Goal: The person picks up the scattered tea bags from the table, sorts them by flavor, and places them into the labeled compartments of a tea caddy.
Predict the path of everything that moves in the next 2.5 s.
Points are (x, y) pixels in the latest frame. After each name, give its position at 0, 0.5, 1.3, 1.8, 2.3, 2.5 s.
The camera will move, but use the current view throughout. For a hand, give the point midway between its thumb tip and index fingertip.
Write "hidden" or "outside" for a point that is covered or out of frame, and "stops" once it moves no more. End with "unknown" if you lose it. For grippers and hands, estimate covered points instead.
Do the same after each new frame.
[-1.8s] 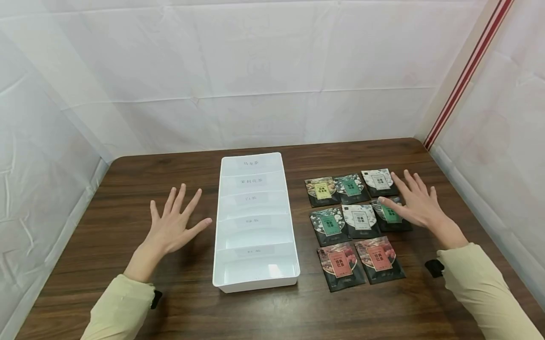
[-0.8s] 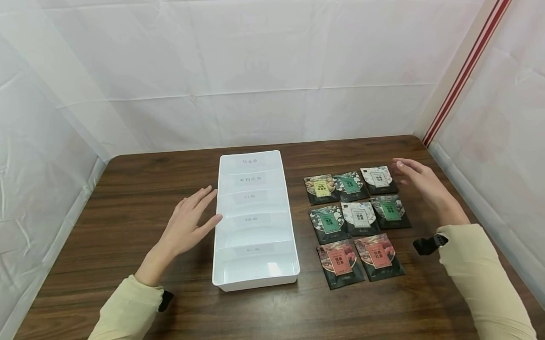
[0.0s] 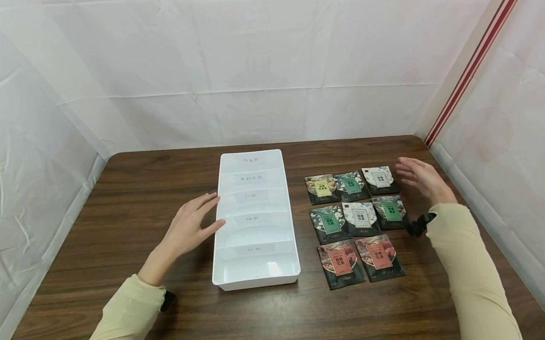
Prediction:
right hand: (389, 159) (379, 164) (375, 169) (377, 168) (381, 158) (382, 155)

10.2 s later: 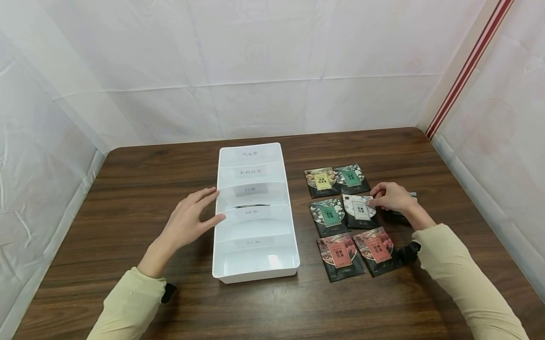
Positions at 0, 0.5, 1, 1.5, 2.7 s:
white and black tea bag: (361, 212) (360, 210) (359, 208) (363, 192) (320, 175)
right hand: (359, 199) (361, 199) (358, 193) (367, 180) (331, 169)

